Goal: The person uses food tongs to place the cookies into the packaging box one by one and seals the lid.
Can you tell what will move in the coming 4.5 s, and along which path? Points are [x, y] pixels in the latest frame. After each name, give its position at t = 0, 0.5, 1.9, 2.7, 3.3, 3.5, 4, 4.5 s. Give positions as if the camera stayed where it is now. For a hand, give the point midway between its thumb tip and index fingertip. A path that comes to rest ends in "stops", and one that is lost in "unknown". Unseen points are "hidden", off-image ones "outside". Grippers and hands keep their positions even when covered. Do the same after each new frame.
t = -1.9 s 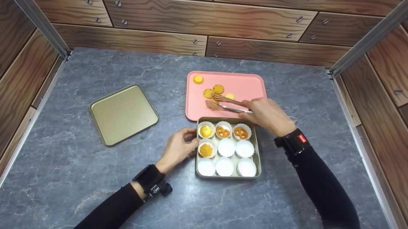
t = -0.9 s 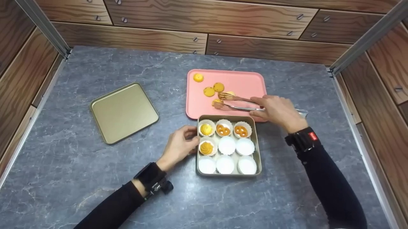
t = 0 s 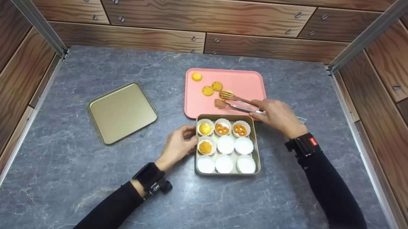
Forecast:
metal food tongs: [245, 106] [250, 107] [264, 109] [251, 107] stops
orange star-swirl cookie: [219, 103] [219, 103] [219, 103] [219, 103] [219, 103] [219, 103] [229, 103] [229, 103]
right hand: [255, 112] [258, 113] [270, 115] [258, 113] [259, 114] [260, 114] stops

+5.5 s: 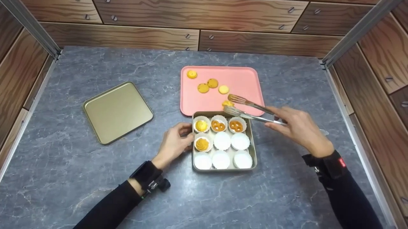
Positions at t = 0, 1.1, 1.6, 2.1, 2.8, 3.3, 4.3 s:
metal food tongs: [260, 113] [254, 141] [253, 141] [255, 135] [252, 100] [247, 100] [247, 100]
orange star-swirl cookie: [228, 105] [223, 139] [221, 140] stops
left hand: [201, 133] [200, 134] [200, 133] [200, 133] [200, 120] stops
right hand: [270, 120] [266, 145] [263, 146] [266, 139] [262, 109] [258, 110] [257, 110]

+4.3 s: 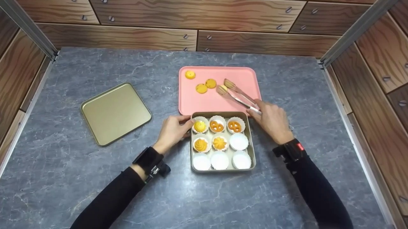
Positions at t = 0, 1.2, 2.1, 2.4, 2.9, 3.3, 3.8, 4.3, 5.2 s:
metal food tongs: [245, 101] [255, 107] [268, 124] [269, 130] [270, 139] [270, 141] [268, 142] [265, 140] [246, 99]
pale yellow round cookie: [223, 88] [231, 94] [238, 112] [236, 121] [234, 136] [237, 138] [236, 141] stops
right hand: [255, 111] [268, 117] [283, 134] [284, 139] [281, 144] [281, 146] [278, 146] [276, 144] [260, 109]

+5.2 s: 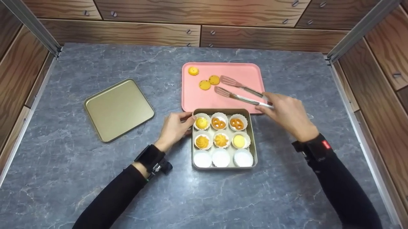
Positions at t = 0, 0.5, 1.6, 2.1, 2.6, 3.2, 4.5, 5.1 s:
metal food tongs: [250, 95] [246, 90] [239, 87] [241, 88] [244, 89] [250, 100] [244, 136] [238, 148]
round chocolate chip cookie: [214, 80] [214, 80] [214, 79] [218, 78] [220, 76] [223, 87] [207, 137] [203, 156]
right hand: [264, 106] [260, 102] [250, 99] [253, 100] [256, 102] [264, 110] [259, 140] [252, 151]

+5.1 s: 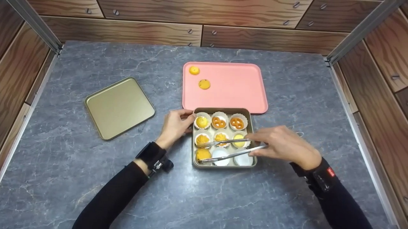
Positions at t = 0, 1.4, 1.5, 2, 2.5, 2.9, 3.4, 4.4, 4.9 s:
metal food tongs: [238, 148] [241, 123] [245, 113] [240, 97] [233, 91] [231, 89] [229, 89] [231, 91] [238, 93]
right hand: [252, 150] [256, 130] [258, 123] [253, 107] [248, 105] [245, 102] [242, 103] [245, 103] [252, 107]

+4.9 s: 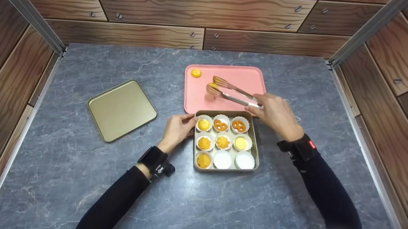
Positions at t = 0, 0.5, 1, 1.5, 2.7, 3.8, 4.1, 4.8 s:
metal food tongs: [240, 96] [246, 102] [255, 111] [257, 119] [263, 144] [259, 153] [258, 152] [254, 129]
round chocolate chip cookie: [213, 87] [217, 93] [223, 100] [224, 112] [225, 147] [222, 158] stops
right hand: [254, 110] [260, 114] [268, 120] [270, 128] [277, 148] [271, 156] [271, 156] [267, 135]

